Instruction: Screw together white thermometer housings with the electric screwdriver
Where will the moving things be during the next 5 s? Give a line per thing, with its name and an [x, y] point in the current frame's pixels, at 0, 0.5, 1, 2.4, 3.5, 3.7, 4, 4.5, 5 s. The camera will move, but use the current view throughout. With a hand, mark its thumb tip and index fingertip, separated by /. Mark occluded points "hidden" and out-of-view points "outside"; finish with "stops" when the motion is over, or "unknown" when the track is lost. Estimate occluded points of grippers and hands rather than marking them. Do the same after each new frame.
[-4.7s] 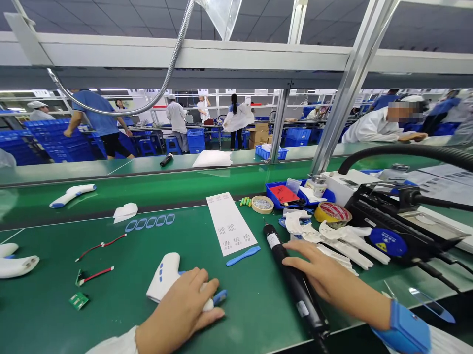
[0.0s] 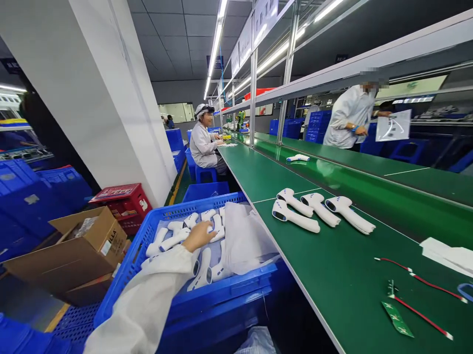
white thermometer housing: hidden [185, 234] outside hidden hidden hidden hidden hidden hidden
left hand: [223, 228]/[220, 225] [196, 235]/[200, 230] unknown

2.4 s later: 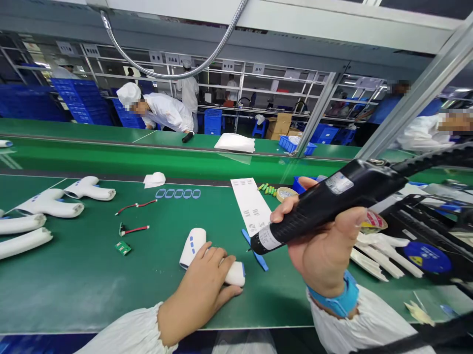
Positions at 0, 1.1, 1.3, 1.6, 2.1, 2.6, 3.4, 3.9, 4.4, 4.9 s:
white thermometer housing: [200, 253] [198, 251] [199, 252] [199, 254] [205, 247] [205, 247] [197, 254] [210, 267] [207, 273] [192, 236]
black electric screwdriver: [325, 204] [264, 210] [265, 210] [300, 208] outside [357, 287] [326, 273] stops
blue plastic pry tool: [255, 250] [255, 250] [255, 250] [255, 250] [255, 250] [255, 250] [252, 239] [250, 269] [250, 271] [289, 278]
small blue end cap: [243, 273] [241, 273] [242, 273] [243, 274] [254, 272] [266, 271] [245, 269] [246, 282] [249, 285] [250, 258]
left hand: [243, 290]/[239, 259] [232, 268]/[242, 262] [231, 269]/[242, 263] [231, 267]/[241, 256] [279, 233]/[278, 239] [291, 186]/[286, 190] [236, 278]/[240, 258] [240, 298]/[243, 259] [250, 283]/[244, 253] [250, 259]/[237, 250]
right hand: [367, 203]/[307, 181] [289, 211]/[251, 203] [287, 208]/[249, 203] [332, 208]/[276, 193] outside/[426, 219] [351, 295]/[349, 289] [254, 242]/[255, 242] [244, 275]/[231, 270] [242, 273]/[227, 265] [279, 260]/[259, 262]

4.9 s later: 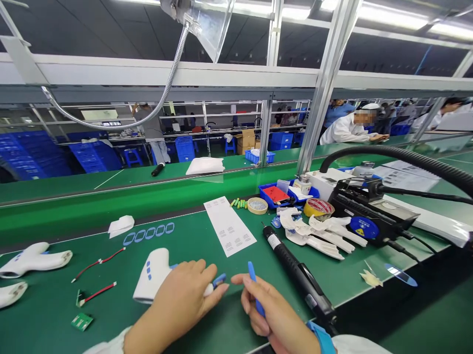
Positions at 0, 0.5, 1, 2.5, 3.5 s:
white thermometer housing: [161, 277] [202, 207] [181, 238] [162, 296] [160, 295]
blue plastic pry tool: [256, 288] [266, 284] [266, 287] [222, 291] [229, 279]
small blue end cap: [219, 281] [223, 250] [226, 228] [218, 298] [234, 335]
left hand: [224, 282]/[213, 277] [233, 210]/[228, 206] [225, 240]/[219, 235] [211, 313]/[210, 291] [211, 305]/[207, 289]
right hand: [244, 274]/[232, 282] [258, 276]/[245, 284] [270, 269]/[245, 283] [215, 293]/[215, 300] [226, 289]/[227, 285]

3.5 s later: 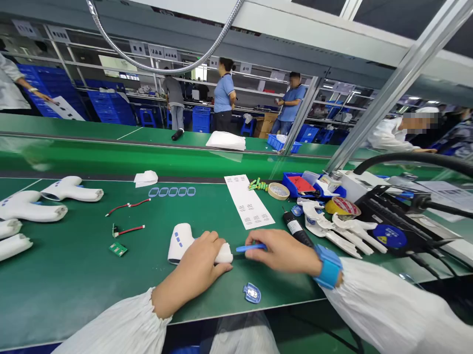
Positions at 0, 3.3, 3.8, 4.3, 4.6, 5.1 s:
white thermometer housing: [188, 246] outside stops
white thermometer housing: hidden hidden hidden [124, 280] [163, 257] [164, 259]
blue plastic pry tool: [251, 248] hidden hidden [228, 304] [223, 263] [225, 260]
small piece of yellowish tape: hidden hidden hidden [171, 295] [200, 274] [203, 278]

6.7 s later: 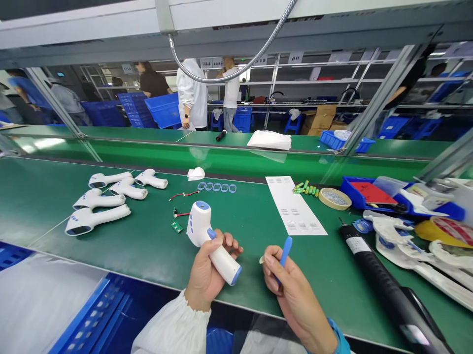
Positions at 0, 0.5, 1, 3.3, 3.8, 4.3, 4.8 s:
white thermometer housing: [210, 241] [206, 246] [206, 251] hidden [239, 250] stops
black electric screwdriver: [384, 285] [384, 285] [384, 285] [384, 285] [402, 293] [447, 224] [335, 222]
blue plastic pry tool: [284, 258] [287, 265] [289, 268] [404, 277] [407, 280] [411, 283] [414, 286]
small piece of yellowish tape: [262, 260] [264, 271] [265, 276] hidden hidden hidden hidden
left hand: [222, 237]/[220, 242] [219, 265]/[215, 259] [222, 272]/[217, 264] unknown
right hand: [264, 252]/[265, 260] [268, 260]/[270, 272] [267, 262]/[270, 274] [426, 286]/[388, 259] [404, 288]/[373, 273] outside/[396, 188] [382, 224]/[312, 197]

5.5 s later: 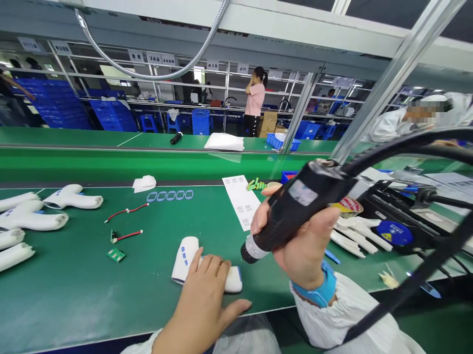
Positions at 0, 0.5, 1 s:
white thermometer housing: [195, 265] [194, 266] [176, 229]
black electric screwdriver: [296, 208] [327, 258] [298, 255]
left hand: [247, 298]/[234, 267] [241, 275]/[236, 263] [219, 226]/[215, 221]
right hand: [336, 209]/[266, 194] [304, 257]/[306, 241] [317, 254]/[287, 248]

